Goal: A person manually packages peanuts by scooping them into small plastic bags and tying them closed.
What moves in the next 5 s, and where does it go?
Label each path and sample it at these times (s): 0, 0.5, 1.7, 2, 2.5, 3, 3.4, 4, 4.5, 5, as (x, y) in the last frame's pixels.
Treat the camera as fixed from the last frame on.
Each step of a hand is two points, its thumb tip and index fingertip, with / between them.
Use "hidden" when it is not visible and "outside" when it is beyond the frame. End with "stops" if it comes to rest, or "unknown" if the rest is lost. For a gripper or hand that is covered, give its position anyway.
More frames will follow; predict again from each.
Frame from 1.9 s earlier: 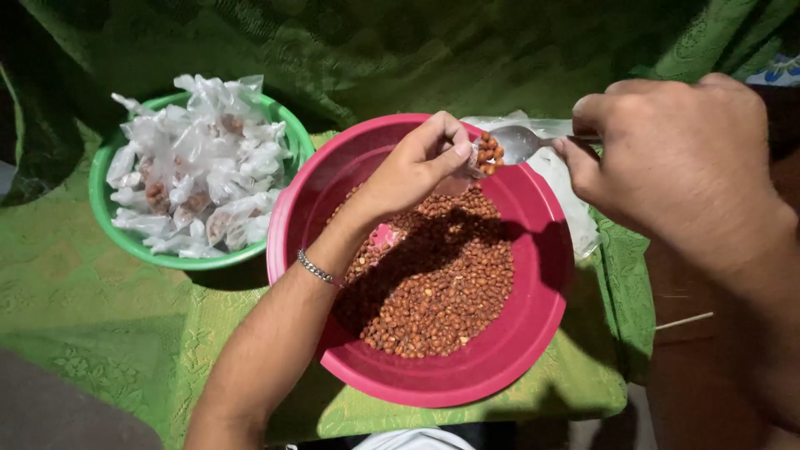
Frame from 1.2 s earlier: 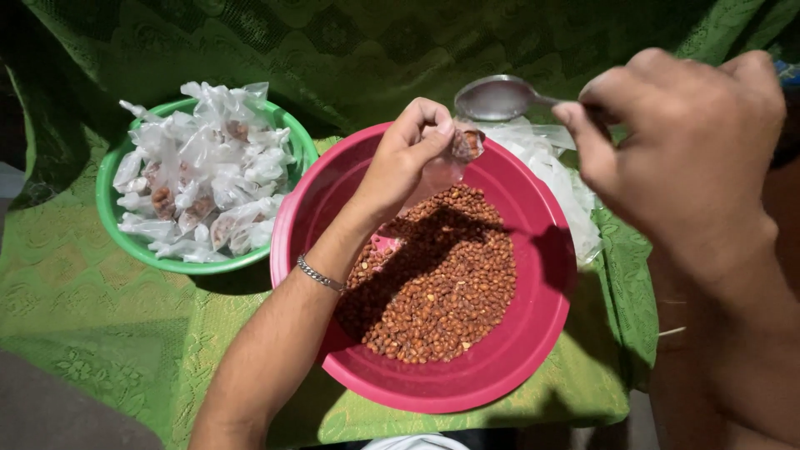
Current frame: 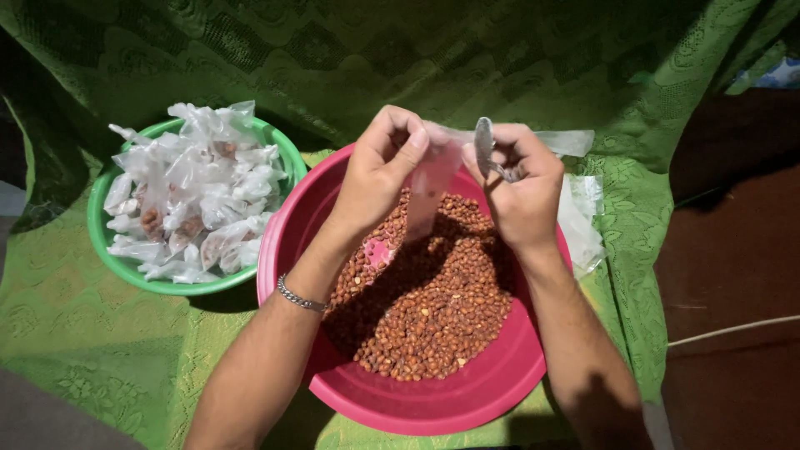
metal spoon: (492, 162) (469, 146) (475, 284) (518, 254) (548, 228) (533, 229) (544, 231) (545, 221) (545, 224) (555, 221)
small clear plastic bag: (428, 183) (378, 171) (438, 189) (445, 203) (451, 223) (449, 225) (451, 213) (457, 216) stops
left hand: (423, 133)/(424, 139) (383, 111)/(379, 107) (448, 177)/(453, 153) (455, 188)/(448, 168) (466, 205)/(461, 186) (469, 206)/(463, 188) (457, 189)/(460, 178) (463, 195)/(464, 182) stops
right hand: (464, 146)/(478, 141) (474, 167)/(471, 142) (482, 291)/(498, 286) (533, 258)/(533, 262) (557, 229)/(584, 231) (538, 229)/(569, 235) (556, 232)/(579, 230) (558, 219)/(594, 225) (553, 222)/(597, 227) (565, 220)/(604, 222)

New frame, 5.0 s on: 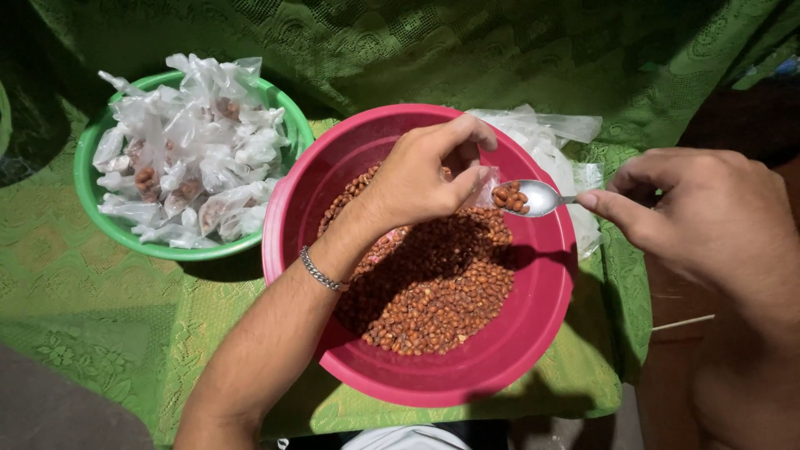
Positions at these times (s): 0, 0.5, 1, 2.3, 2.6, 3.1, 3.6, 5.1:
metal spoon: (570, 200) (573, 199) (576, 203) (558, 177) (565, 170) (566, 146) (471, 198) (446, 234)
small clear plastic bag: (480, 189) (481, 190) (480, 188) (479, 189) (482, 185) (482, 164) (434, 139) (449, 131)
left hand: (483, 170)/(490, 152) (483, 168)/(490, 152) (484, 167)/(489, 149) (483, 170)/(488, 151) (478, 162)/(491, 143) (471, 140)/(482, 120) (437, 87)/(429, 68) (433, 144)/(418, 159)
right hand: (581, 199)/(619, 203) (584, 199)/(623, 201) (590, 199)/(622, 202) (567, 176)/(608, 172) (569, 171)/(623, 174) (576, 141)/(624, 162) (474, 198)/(497, 196) (510, 94)/(604, 43)

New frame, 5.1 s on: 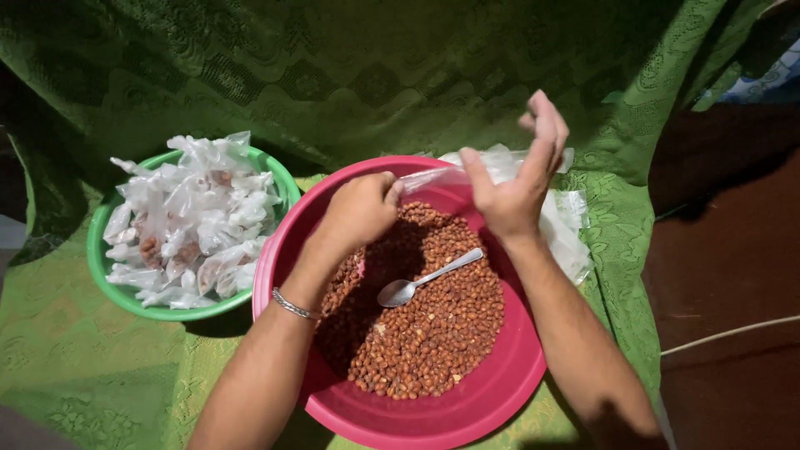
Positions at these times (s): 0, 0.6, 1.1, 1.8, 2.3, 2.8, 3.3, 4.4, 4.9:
small clear plastic bag: (419, 181) (407, 188) (412, 186) (422, 220) (414, 177) (415, 192) (414, 202) (429, 205) (283, 111)
left hand: (408, 193)/(397, 207) (395, 175)/(403, 181) (421, 193)/(424, 174) (415, 220)/(406, 219) (420, 172)/(418, 174) (423, 191)/(422, 191) (421, 201)/(423, 195) (411, 179)/(411, 167) (275, 116)/(269, 109)
right hand: (468, 145)/(540, 97) (425, 188)/(418, 197) (423, 188)/(429, 203) (415, 203)/(414, 216) (414, 194)/(415, 204) (422, 187)/(419, 181) (414, 197)/(413, 193) (422, 206)/(428, 207) (418, 206)/(416, 191)

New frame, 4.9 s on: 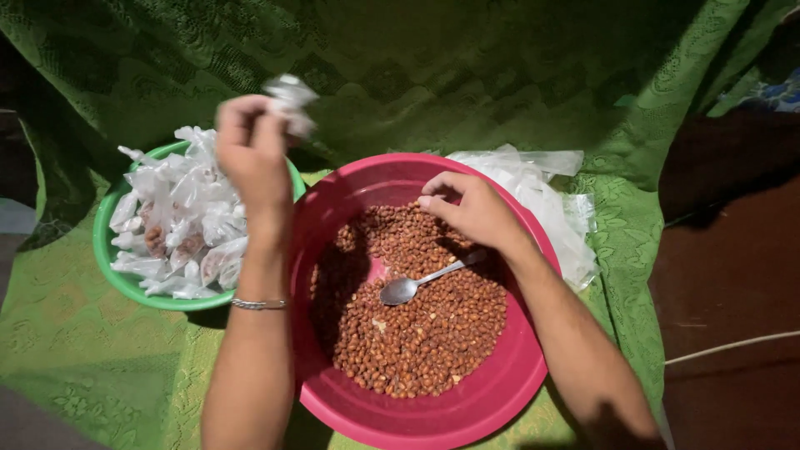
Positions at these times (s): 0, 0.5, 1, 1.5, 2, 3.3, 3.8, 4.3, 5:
small clear plastic bag: hidden hidden hidden hidden hidden (447, 170) (421, 151) (439, 182) (416, 222)
left hand: (281, 110)/(275, 104) (169, 188)/(153, 181) (232, 187)/(226, 169) (425, 173)/(429, 154) (419, 189)/(422, 177) (432, 173)/(445, 176) (425, 160)/(421, 145) (436, 188)/(434, 178) (431, 161)/(428, 158)
right hand: (422, 206)/(421, 192) (420, 214)/(422, 212) (422, 204)/(420, 204) (578, 162)/(583, 160) (583, 265)/(586, 256) (413, 203)/(429, 234) (372, 274)/(381, 269) (436, 180)/(443, 186) (421, 227)/(429, 218)

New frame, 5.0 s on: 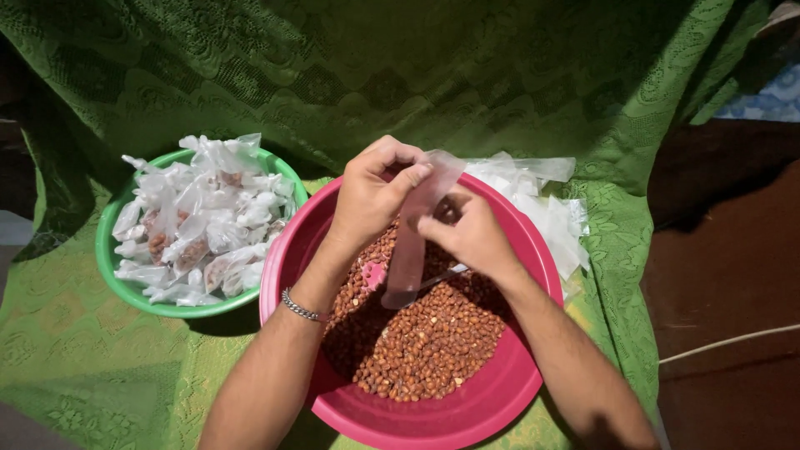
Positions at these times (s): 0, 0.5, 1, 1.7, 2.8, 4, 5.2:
metal spoon: (435, 280) (431, 282) (431, 283) (441, 237) (399, 283) (548, 251) (527, 241)
small clear plastic bag: (416, 225) (399, 210) (396, 215) (407, 190) (409, 174) (439, 250) (438, 255)
left hand: (430, 166)/(427, 163) (416, 159)/(420, 155) (419, 165)/(421, 153) (414, 164)/(414, 171) (415, 157)/(413, 155) (467, 230)/(458, 237) (470, 237)/(465, 242)
right hand: (421, 231)/(428, 221) (431, 275)/(433, 265) (450, 283)/(446, 279) (453, 246)/(449, 231) (383, 296)/(402, 283) (562, 251)/(593, 270) (534, 236)/(581, 243)

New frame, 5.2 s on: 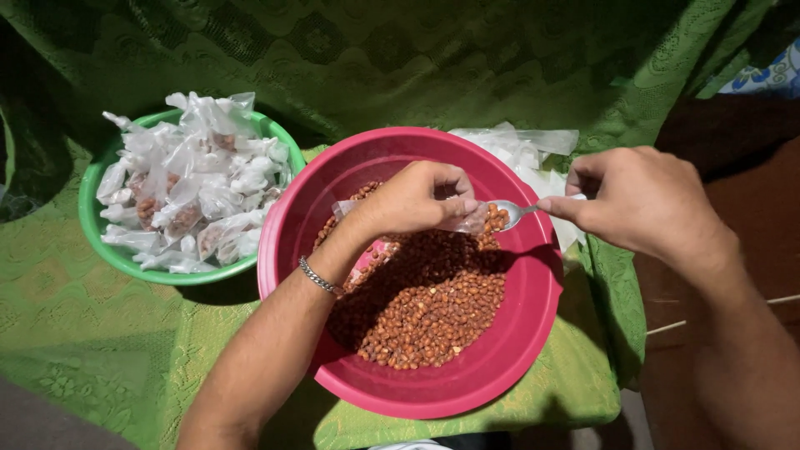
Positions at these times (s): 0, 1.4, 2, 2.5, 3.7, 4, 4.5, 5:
metal spoon: (532, 209) (563, 117) (423, 245) (424, 251) stops
small clear plastic bag: (441, 222) (440, 163) (402, 138) (428, 150) (458, 137) (436, 131) (414, 155) (407, 171)
left hand: (475, 205)/(469, 210) (448, 140)/(445, 138) (406, 97)/(405, 93) (432, 117)/(428, 108) (436, 140)/(434, 170) (417, 146)/(413, 150) (410, 137)/(402, 155) (401, 176)/(405, 196)
right hand: (540, 204)/(587, 212) (573, 111)/(625, 118) (438, 237)/(439, 231) (428, 203)/(420, 177) (471, 114)/(454, 113) (482, 113)/(564, 54) (411, 164)/(413, 168) (417, 167)/(412, 180)

